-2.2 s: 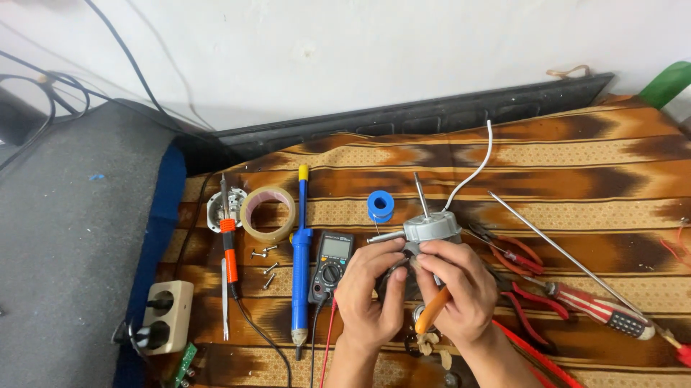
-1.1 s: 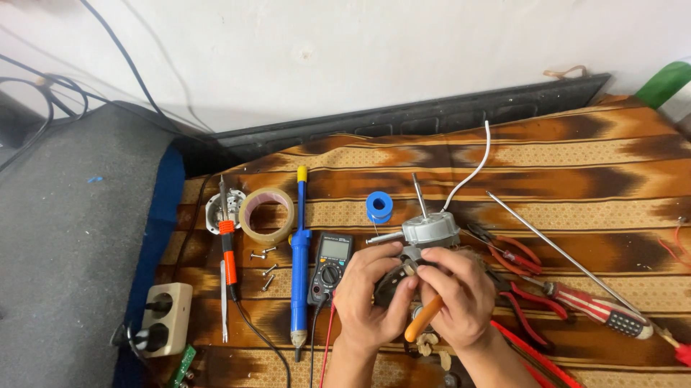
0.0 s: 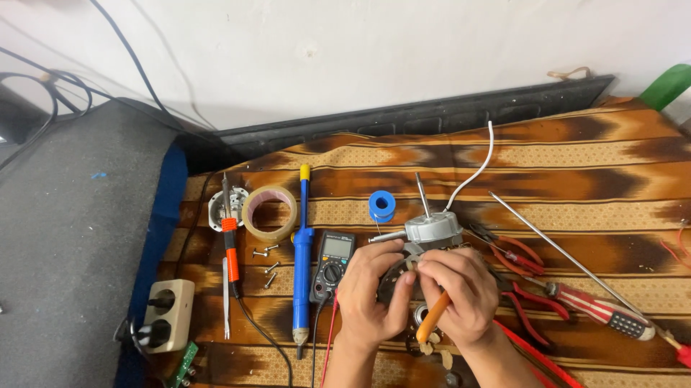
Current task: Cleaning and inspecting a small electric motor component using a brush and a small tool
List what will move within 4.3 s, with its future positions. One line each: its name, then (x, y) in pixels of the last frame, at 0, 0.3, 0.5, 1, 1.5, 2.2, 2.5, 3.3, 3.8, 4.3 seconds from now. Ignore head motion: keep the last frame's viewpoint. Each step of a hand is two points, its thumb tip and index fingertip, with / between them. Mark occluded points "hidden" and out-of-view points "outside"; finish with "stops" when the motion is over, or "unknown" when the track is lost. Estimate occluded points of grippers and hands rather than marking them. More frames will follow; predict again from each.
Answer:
orange-handled paintbrush: (443, 297) (444, 293) (443, 293) (447, 293) (455, 279) (453, 277) (453, 283) (450, 280) (447, 281) (443, 278)
left hand: (409, 272)/(401, 260) (408, 270)/(400, 257) (408, 270)/(399, 258) (404, 271)/(395, 257) (407, 271)/(393, 258) (405, 268)/(392, 256) (401, 267)/(396, 257) (403, 258)/(398, 253) (398, 258)/(397, 252) (400, 254)/(397, 245)
right hand: (420, 262)/(423, 264) (417, 260)/(422, 260) (417, 262)/(422, 260) (415, 268)/(416, 260) (420, 259)/(417, 252) (416, 260)/(413, 249) (418, 261)/(416, 252) (418, 257)/(416, 250) stops

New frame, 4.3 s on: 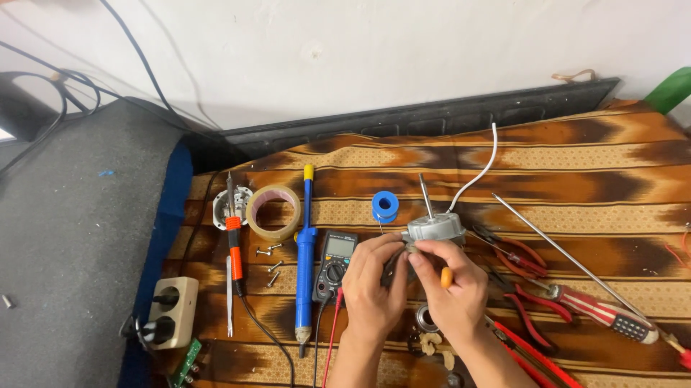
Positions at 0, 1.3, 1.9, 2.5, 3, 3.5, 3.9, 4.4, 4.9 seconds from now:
gray metal motor end cap: (397, 263) (399, 283) (397, 277) (399, 268) (404, 268) (406, 267) (403, 268) stops
orange-handled paintbrush: (446, 278) (426, 266) (425, 270) (436, 270) (443, 257) (454, 255) (448, 256) stops
left hand: (403, 254)/(400, 245) (389, 255)/(399, 245) (386, 250)/(392, 239) (398, 250)/(400, 235) (385, 239)/(397, 232) (374, 236)/(408, 230) (366, 236)/(403, 230) (362, 236)/(401, 232) (367, 241)/(405, 231)
right hand: (416, 256)/(420, 245) (408, 252)/(406, 248) (406, 253)/(406, 245) (418, 243)/(416, 238) (418, 244)/(421, 237) (427, 240)/(430, 236) (418, 242)/(423, 233) (416, 244)/(417, 237) (417, 249)/(418, 239)

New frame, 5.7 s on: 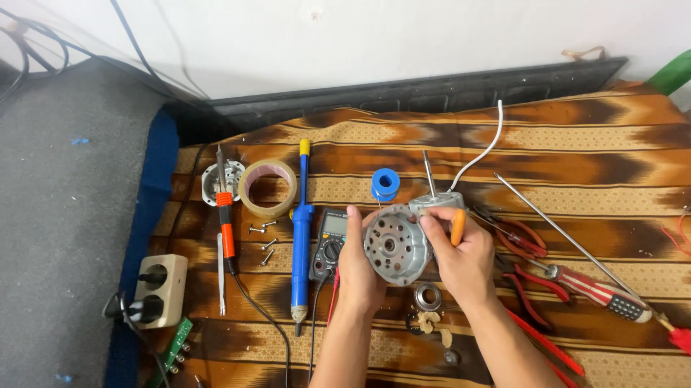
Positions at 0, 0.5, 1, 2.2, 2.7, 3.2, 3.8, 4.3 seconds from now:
gray metal motor end cap: (394, 246) (392, 248) (398, 246) (404, 228) (400, 230) (398, 232) stops
orange-handled paintbrush: (456, 237) (465, 236) (469, 234) (471, 244) (468, 238) (463, 240) stops
left hand: (351, 208)/(394, 204) (346, 205)/(393, 200) (382, 218)/(396, 211) (372, 223)/(395, 207) (404, 240)/(402, 205) stops
right hand: (426, 218)/(427, 214) (429, 220)/(428, 211) (436, 216)/(434, 215) (433, 228)/(437, 215) (427, 234)/(428, 223) (423, 239)/(423, 228) stops

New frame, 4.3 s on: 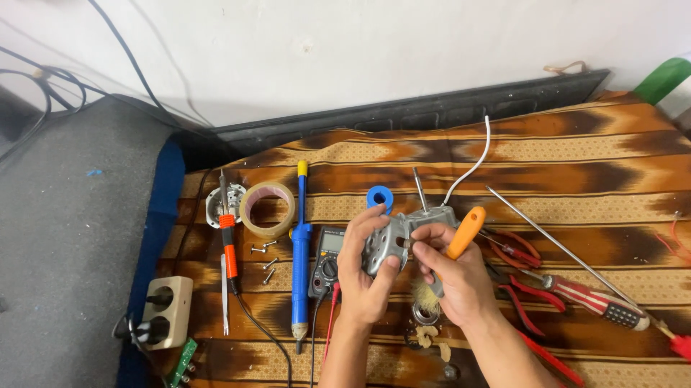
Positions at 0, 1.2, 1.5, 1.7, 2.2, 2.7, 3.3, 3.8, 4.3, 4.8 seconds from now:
gray metal motor end cap: (387, 247) (386, 244) (387, 245) (388, 245) (389, 245) (391, 246) (396, 248) (396, 254) (404, 266) (398, 270)
orange-handled paintbrush: (452, 252) (449, 257) (450, 258) (451, 256) (454, 256) (454, 256) (455, 254) (462, 257) (441, 248) (435, 252)
left hand: (394, 256)/(389, 224) (394, 255)/(387, 223) (395, 254)/(389, 222) (397, 257)/(390, 223) (398, 257)/(391, 223) (402, 259)/(394, 225) (403, 260)/(401, 227) (375, 235)/(392, 214) (386, 233)/(393, 216) (392, 244)/(398, 231)
right hand: (415, 248)/(415, 241) (412, 249)/(411, 237) (413, 247)/(412, 239) (413, 247)/(414, 239) (415, 247)/(413, 238) (418, 247)/(417, 245) (419, 242)/(428, 237) (429, 239)/(429, 231) (410, 240)/(417, 233) (405, 246)/(408, 239)

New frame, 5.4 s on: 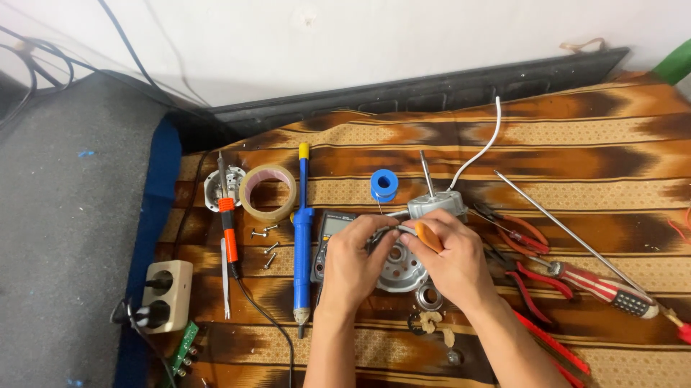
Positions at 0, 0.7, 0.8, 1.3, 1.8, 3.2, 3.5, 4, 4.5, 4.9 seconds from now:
gray metal motor end cap: (398, 258) (396, 260) (397, 258) (401, 260) (402, 260) (402, 250) (403, 251) (399, 242) (394, 239) (396, 236)
orange-handled paintbrush: (434, 241) (430, 248) (436, 243) (430, 243) (430, 242) (438, 251) (444, 250) (448, 263) (448, 273) (503, 254)
right hand: (403, 235)/(404, 227) (403, 235)/(399, 232) (404, 232)/(403, 228) (406, 235)/(403, 227) (403, 235)/(403, 227) (410, 233)/(411, 221) (413, 232)/(415, 222) (415, 240)/(415, 226) (418, 240)/(417, 232) (522, 249)/(473, 212)

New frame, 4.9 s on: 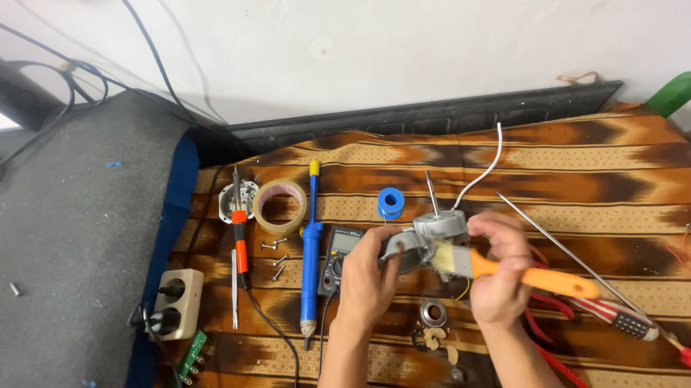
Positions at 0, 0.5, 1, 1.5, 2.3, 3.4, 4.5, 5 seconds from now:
gray metal motor end cap: (403, 250) (373, 239) (362, 221) (361, 236) (396, 243) stops
orange-handled paintbrush: (505, 271) (517, 243) (468, 219) stops
red utility knife: (533, 351) (533, 351) (533, 351) (508, 318) (483, 277) (484, 269) (487, 263) (489, 264)
left hand: (395, 253)/(395, 232) (357, 231)/(353, 223) (324, 222)/(353, 203) (357, 230)/(360, 224) (394, 237)/(379, 223) (415, 259)/(386, 227) stops
right hand: (523, 264)/(477, 229) (525, 213)/(496, 230) (492, 254)/(496, 228) (500, 311)/(503, 301) (425, 245)/(418, 230) (435, 249)/(422, 235) stops

